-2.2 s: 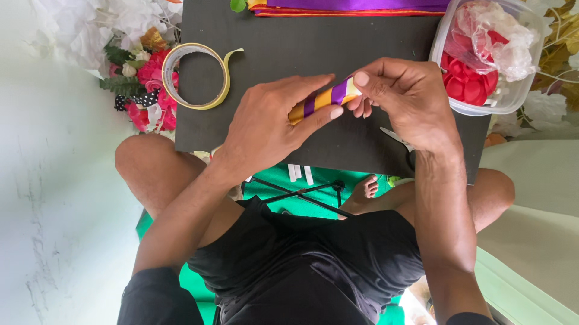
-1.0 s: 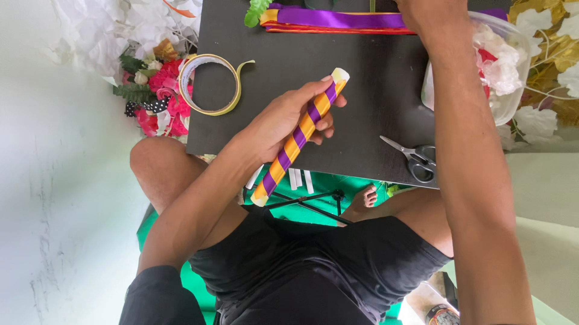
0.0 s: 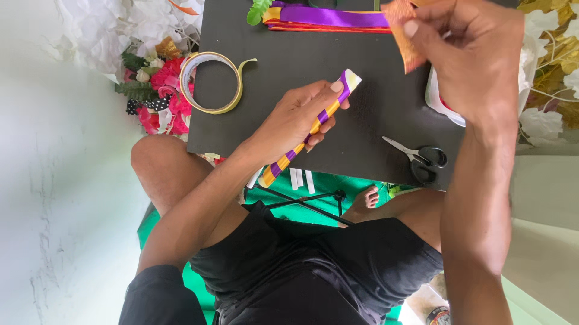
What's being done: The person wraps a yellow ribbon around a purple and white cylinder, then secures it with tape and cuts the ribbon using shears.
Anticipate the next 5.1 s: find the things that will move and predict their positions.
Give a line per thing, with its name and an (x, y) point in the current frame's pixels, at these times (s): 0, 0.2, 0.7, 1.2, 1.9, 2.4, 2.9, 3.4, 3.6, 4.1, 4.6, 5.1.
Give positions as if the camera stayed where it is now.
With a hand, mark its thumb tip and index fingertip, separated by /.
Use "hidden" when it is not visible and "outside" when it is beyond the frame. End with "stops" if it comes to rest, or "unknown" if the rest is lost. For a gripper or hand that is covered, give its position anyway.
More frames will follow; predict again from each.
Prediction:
purple and yellow striped cylinder: (309, 129) (310, 137) (307, 136) (305, 138) (301, 139) (300, 140) (317, 116) (286, 96) (238, 78) (206, 90) (216, 93) (244, 143)
orange glitter ribbon strip: (404, 34) (393, 90) (372, 108) (357, 108) (351, 104) (353, 109) (358, 104) (323, 87) (271, 66) (240, 72) (252, 75) (305, 135)
small piece of yellow tape: (211, 157) (211, 157) (211, 157) (211, 157) (211, 157) (211, 157) (211, 157) (211, 157) (211, 157) (211, 157) (210, 158) (326, 150)
left hand: (340, 87)/(345, 113) (346, 92)/(340, 114) (342, 86)/(350, 118) (337, 84)/(342, 129) (353, 103)/(322, 127) (357, 107)/(332, 131) (355, 103)/(318, 130) (315, 85)/(277, 115) (263, 64)/(230, 100) (226, 75)/(220, 108) (234, 84)/(251, 104) (302, 134)/(262, 151)
right hand: (410, 20)/(413, 21) (391, 77)/(395, 71) (364, 96)/(369, 100) (353, 96)/(360, 110) (357, 102)/(366, 84) (355, 105)/(358, 100) (359, 96)/(363, 93) (355, 104)/(362, 100) (273, 178)/(272, 179) (222, 162)/(223, 160) (215, 160)/(215, 166) (330, 153)/(334, 149)

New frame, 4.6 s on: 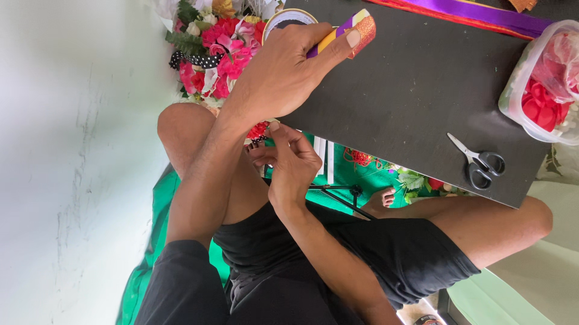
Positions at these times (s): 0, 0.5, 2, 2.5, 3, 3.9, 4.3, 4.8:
purple and yellow striped cylinder: (317, 49) (332, 108) (351, 114) (347, 111) (344, 108) (353, 108) stops
orange glitter ribbon strip: (363, 35) (392, 112) (402, 132) (401, 128) (397, 127) (403, 122) (403, 119) (403, 117)
small piece of yellow tape: (272, 122) (410, 132) (408, 123) (411, 115) (413, 113) (416, 109) stops
left hand: (353, 39)/(340, 70) (393, 109)/(338, 122) (412, 127)/(352, 135) (411, 123)/(351, 133) (407, 118)/(351, 129) (408, 115)/(352, 122) (412, 111)/(354, 124) (406, 113)/(357, 127)
right hand: (274, 126)/(271, 133) (407, 137)/(413, 133) (407, 128)/(401, 125) (405, 127)/(408, 120) (409, 119)/(404, 113) (410, 120)/(407, 105) (408, 114)/(406, 91) (402, 114)/(397, 87)

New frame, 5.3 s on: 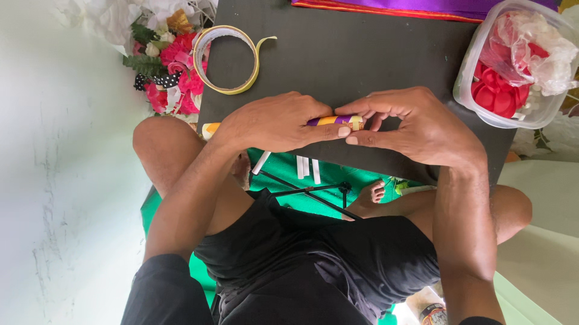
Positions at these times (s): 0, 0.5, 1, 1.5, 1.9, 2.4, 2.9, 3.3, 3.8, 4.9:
purple and yellow striped cylinder: (285, 126) (314, 114) (351, 32) (338, 28) (339, 46) stops
orange glitter ribbon strip: (356, 127) (368, 122) (398, 79) (378, 82) (375, 88) stops
roll of yellow tape: (226, 60) (226, 60) (226, 60) (239, 67) (248, 97) (253, 193) (241, 186) stops
black-handled scissors: (432, 167) (432, 167) (432, 167) (432, 167) (432, 167) (440, 174) (333, 184) (238, 134) (238, 131) (242, 130)
small piece of yellow tape: (356, 122) (389, 109) hidden hidden hidden hidden hidden hidden hidden hidden
left hand: (350, 129)/(305, 140) (327, 96)/(323, 84) (264, 103)/(237, 23) (267, 98)/(248, 33) (267, 123)/(250, 64) (258, 200)/(261, 158) (246, 192)/(257, 153) (243, 189)/(255, 147) (246, 183)/(255, 148) (247, 185)/(257, 153)
right hand: (348, 140)/(334, 116) (376, 124)/(369, 96) (405, 67)/(412, 43) (392, 65)/(402, 29) (425, 125)/(441, 108) (449, 175)/(455, 160) (332, 173)/(352, 171) (254, 130)/(268, 126) (262, 131)/(273, 128) (265, 130)/(280, 130)

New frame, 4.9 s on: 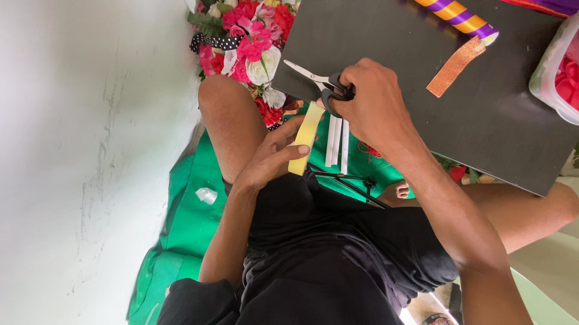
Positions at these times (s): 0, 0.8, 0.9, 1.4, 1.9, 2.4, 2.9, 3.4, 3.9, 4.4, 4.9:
roll of yellow tape: (303, 144) (304, 147) (301, 148) (301, 158) (295, 168) (290, 177) (284, 185) (294, 168) (303, 157) (306, 153) (306, 153)
black-handled scissors: (327, 85) (328, 81) (328, 80) (327, 82) (327, 82) (326, 83) (327, 82) (330, 86) (374, 134) (358, 139) (354, 132)
left hand: (308, 148)/(319, 120) (310, 149)/(316, 125) (309, 148)/(316, 127) (309, 158)/(312, 135) (305, 159)/(308, 150) (300, 174)/(303, 152) (298, 175)/(294, 172) (308, 137)/(313, 153) (319, 126)/(320, 126) (316, 116)/(320, 130) (316, 116)/(320, 132)
right hand: (329, 99)/(345, 100) (315, 97)/(352, 101) (316, 96)/(352, 99) (313, 99)/(356, 100) (313, 98)/(362, 97) (315, 97)/(363, 96) (320, 97)/(359, 96) (325, 100)/(351, 102) (363, 151)/(390, 156) (342, 150)/(378, 162) (342, 141)/(373, 152)

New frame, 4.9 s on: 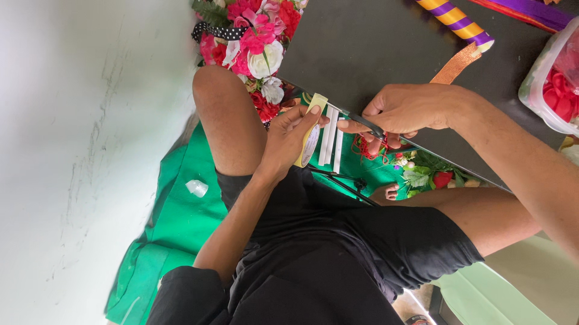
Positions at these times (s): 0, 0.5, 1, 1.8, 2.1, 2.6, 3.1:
roll of yellow tape: (307, 143) (307, 142) (305, 143) (307, 142) (307, 143) (306, 147) (321, 146)
black-handled scissors: (359, 120) (358, 120) (356, 120) (355, 119) (355, 118) (355, 122) (347, 79)
left hand: (319, 107)/(322, 123) (318, 107)/(322, 123) (318, 107)/(322, 123) (318, 108)/(321, 123) (318, 108)/(320, 123) (317, 115)/(321, 129) (333, 115)/(332, 135)
right hand: (344, 131)/(373, 144) (335, 132)/(372, 143) (337, 133)/(377, 140) (339, 132)/(374, 140) (337, 132)/(374, 138) (339, 140)/(380, 141) (340, 96)/(376, 98)

